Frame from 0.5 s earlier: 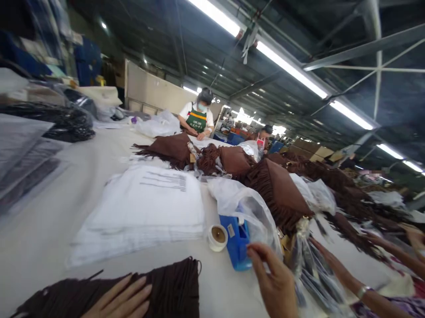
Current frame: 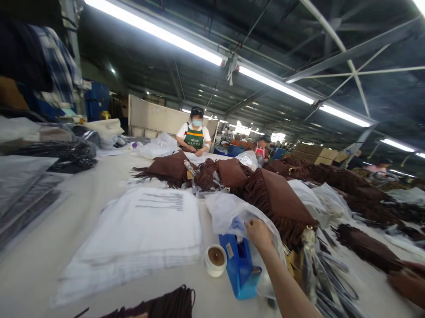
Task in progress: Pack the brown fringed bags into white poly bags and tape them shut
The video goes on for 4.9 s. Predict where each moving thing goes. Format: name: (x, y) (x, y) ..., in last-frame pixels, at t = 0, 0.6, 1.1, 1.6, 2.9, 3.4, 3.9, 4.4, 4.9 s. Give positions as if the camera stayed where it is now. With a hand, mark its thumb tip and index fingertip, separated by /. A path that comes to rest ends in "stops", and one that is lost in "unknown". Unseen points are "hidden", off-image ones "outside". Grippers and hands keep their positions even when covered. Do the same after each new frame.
brown fringed bag: hidden outside outside outside outside outside (107, 314) (123, 298) (123, 298)
small clear plastic bag: hidden (243, 234) (158, 300) outside outside (119, 311) (125, 270) (128, 267) (128, 267)
translucent white printed poly bag: (139, 223) (139, 223) (139, 223) (139, 223) (139, 223) (139, 223) (139, 223) (152, 220) (151, 218)
right hand: (246, 219)/(248, 222) (254, 233)/(252, 243) (203, 276)/(202, 286) (147, 304)/(154, 303) unknown

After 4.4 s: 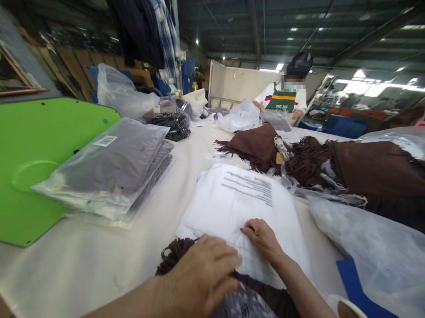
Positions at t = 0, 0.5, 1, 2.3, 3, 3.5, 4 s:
translucent white printed poly bag: (242, 212) (243, 210) (245, 212) (241, 216) (244, 225) (240, 228) (240, 235)
left hand: (236, 277)/(243, 262) (234, 237)/(229, 234) (240, 228)/(234, 222) (183, 205)/(176, 207) (179, 236)/(181, 236) (176, 250)/(175, 258) (159, 285)/(160, 260)
right hand: (243, 227)/(245, 232) (247, 237)/(252, 240) (252, 232)/(253, 238) (303, 260)/(306, 255) (299, 295)/(294, 298) unknown

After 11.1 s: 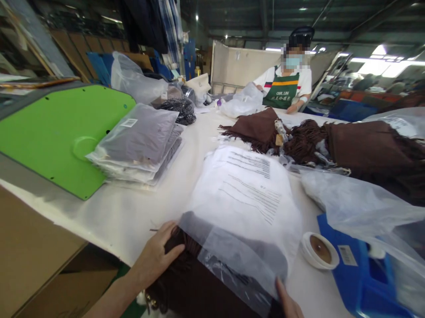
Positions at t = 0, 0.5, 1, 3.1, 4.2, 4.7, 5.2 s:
brown fringed bag: (222, 274) (223, 248) (216, 252) (213, 202) (216, 196) (212, 196) (207, 195)
small clear plastic bag: (239, 269) (240, 232) (235, 234) hidden hidden hidden hidden
translucent white printed poly bag: (242, 216) (241, 200) (236, 194) (217, 180) hidden (208, 183) (210, 179)
left hand: (184, 242)/(183, 226) (194, 215)/(193, 203) (187, 227)/(187, 210) (189, 204)/(187, 206) unknown

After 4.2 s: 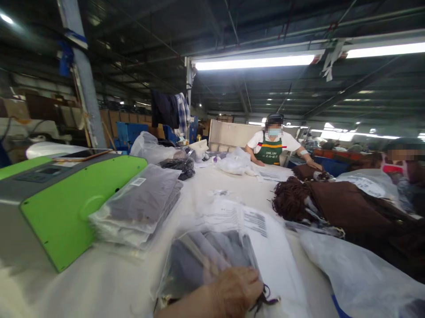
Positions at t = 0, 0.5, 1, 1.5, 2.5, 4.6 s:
brown fringed bag: (212, 265) (209, 264) (205, 263) (205, 250) (196, 246) (228, 254)
translucent white printed poly bag: hidden (203, 246) (206, 243) (201, 237) (196, 243) (214, 282)

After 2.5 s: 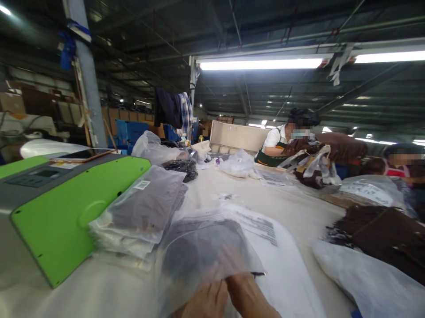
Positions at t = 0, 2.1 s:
brown fringed bag: (205, 256) (238, 266)
translucent white printed poly bag: (206, 254) (234, 301)
left hand: (218, 295)/(226, 280) outside/(177, 303)

